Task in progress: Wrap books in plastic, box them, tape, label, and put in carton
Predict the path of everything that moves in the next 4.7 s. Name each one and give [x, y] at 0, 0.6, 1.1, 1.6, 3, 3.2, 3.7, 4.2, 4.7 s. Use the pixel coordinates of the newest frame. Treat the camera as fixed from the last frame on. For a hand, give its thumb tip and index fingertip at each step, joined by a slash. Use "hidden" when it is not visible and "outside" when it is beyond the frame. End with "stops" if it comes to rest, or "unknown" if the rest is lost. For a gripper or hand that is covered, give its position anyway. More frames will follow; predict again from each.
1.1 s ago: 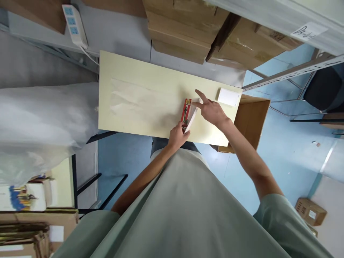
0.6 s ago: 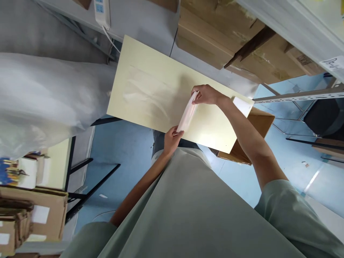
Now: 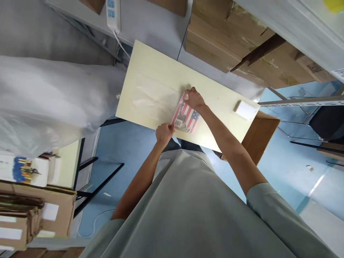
book with American flag cover: [186, 115] [189, 113] [184, 112] [164, 101] [165, 102] [154, 97] [152, 101] [152, 99] [141, 73]
clear plastic wrapping sheet: [161, 101] [163, 104] [158, 101] [148, 97] [156, 103] [148, 100] [151, 102] [154, 101] [144, 75]
left hand: [174, 123]/[173, 127] [178, 114]/[180, 106] [173, 115]/[179, 106] [145, 112]/[148, 94] [156, 113]/[163, 103] [141, 107]/[148, 99] [137, 106]/[141, 101] [139, 105]/[144, 97] [128, 79]/[135, 71]
right hand: [184, 100]/[184, 94] [196, 121]/[197, 120] [194, 119]/[193, 118] [154, 106]/[155, 103] [171, 113]/[172, 114] [153, 110]/[155, 108] [145, 106]/[147, 105] [163, 113]/[166, 107] [155, 90]/[157, 84]

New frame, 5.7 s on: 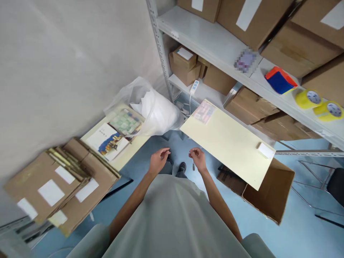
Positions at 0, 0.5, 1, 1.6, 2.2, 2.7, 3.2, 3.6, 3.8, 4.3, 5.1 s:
small cardboard box with white labels: [42, 188] [42, 188] [35, 192] [33, 193] outside [102, 179] [198, 163] [221, 150] [230, 142] [239, 133] [242, 137]
left hand: [168, 151]/[170, 149] [111, 177]/[116, 174] [76, 194]/[55, 186] [59, 203]/[57, 188] outside [51, 183]/[77, 169] [180, 155]/[180, 146] [202, 140]/[206, 134] [212, 132]/[220, 125] [229, 121]/[231, 122] [239, 129]/[231, 128]
right hand: [189, 150]/[191, 152] [147, 169]/[152, 168] [86, 200]/[102, 196] [68, 207]/[87, 200] [55, 200]/[77, 191] [133, 183]/[146, 171] [217, 175]/[219, 172] [230, 166]/[234, 163] [236, 157]/[239, 155] [254, 147]/[243, 148] [254, 145]/[250, 148]

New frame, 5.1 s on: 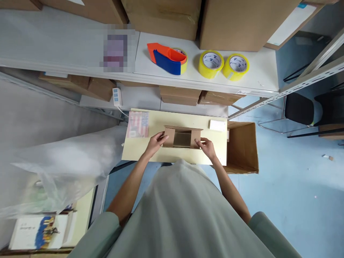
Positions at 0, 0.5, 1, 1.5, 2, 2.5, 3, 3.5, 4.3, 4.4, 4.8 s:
orange and blue tape dispenser: [168, 59] [168, 59] [168, 59] [168, 59] [168, 59] [168, 59] [167, 58] [165, 75] [156, 131] [156, 132] [153, 136]
left hand: [169, 136]/[169, 132] [162, 140]/[162, 131] [165, 138]/[163, 122] [165, 137]/[169, 132] [167, 136]/[171, 133] [162, 122]/[166, 120] [131, 90]/[138, 91] [119, 105]/[127, 103] [109, 135]/[117, 129] [112, 137]/[118, 131] [116, 141]/[120, 133]
right hand: [195, 140]/[197, 141] [197, 145]/[198, 137] [193, 139]/[201, 131] [196, 138]/[198, 138] [195, 136]/[198, 136] [189, 117]/[192, 114] [165, 67]/[173, 57] [157, 85]/[171, 75] [151, 143]/[157, 127] [151, 144]/[156, 127] [149, 148]/[154, 131]

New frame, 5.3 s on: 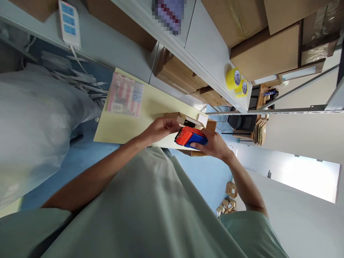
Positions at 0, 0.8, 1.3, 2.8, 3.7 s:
small cardboard box with white labels: [182, 123] [182, 124] [181, 124] [187, 129] [184, 129]
orange and blue tape dispenser: [192, 137] [198, 123] [195, 122] [203, 133] [197, 132]
left hand: [185, 128]/[178, 129] [175, 116]/[169, 120] [175, 119]/[171, 121] [180, 132]/[182, 124] [181, 134]/[184, 119]
right hand: [189, 144]/[195, 135] [193, 122]/[208, 127] [191, 121]/[205, 126] [199, 133]/[208, 135] [196, 131]/[196, 129]

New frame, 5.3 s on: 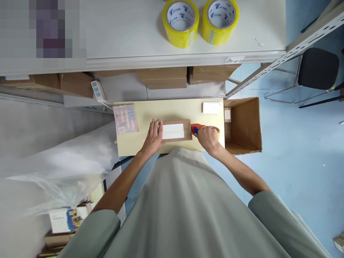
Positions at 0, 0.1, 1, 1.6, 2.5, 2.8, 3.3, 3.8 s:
small cardboard box with white labels: [174, 131] [173, 132] [146, 140] [146, 140] [158, 136] [159, 121] [166, 129] [158, 121]
orange and blue tape dispenser: [204, 131] [203, 131] [118, 35] [119, 32] stops
left hand: [168, 139]/[164, 121] [166, 140]/[163, 122] [114, 86]/[53, 21] [126, 117]/[117, 102] [143, 134]/[147, 139] [146, 140]/[147, 134] [147, 139]/[150, 133] [133, 124]/[141, 125]
right hand: [194, 138]/[200, 136] [193, 136]/[199, 135] [125, 54]/[130, 41] [145, 63]/[147, 47] [176, 134]/[178, 133] [180, 135]/[181, 129] [184, 130]/[184, 132] [183, 124]/[181, 126]

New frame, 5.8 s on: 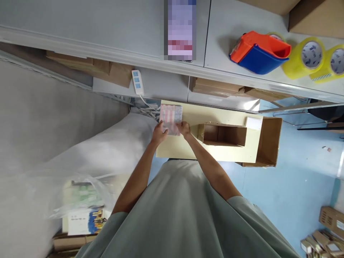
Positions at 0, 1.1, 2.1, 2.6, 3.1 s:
book with American flag cover: [171, 120] [230, 165] [254, 123] [232, 135] [221, 135]
left hand: [168, 129]/[165, 120] [223, 144]/[217, 130] [236, 127]/[231, 121] [217, 133]/[219, 132] [213, 135]/[215, 132]
right hand: [176, 123]/[177, 124] [238, 164]/[231, 163] [241, 133]/[243, 130] [241, 135]/[242, 135] [241, 137]/[242, 137]

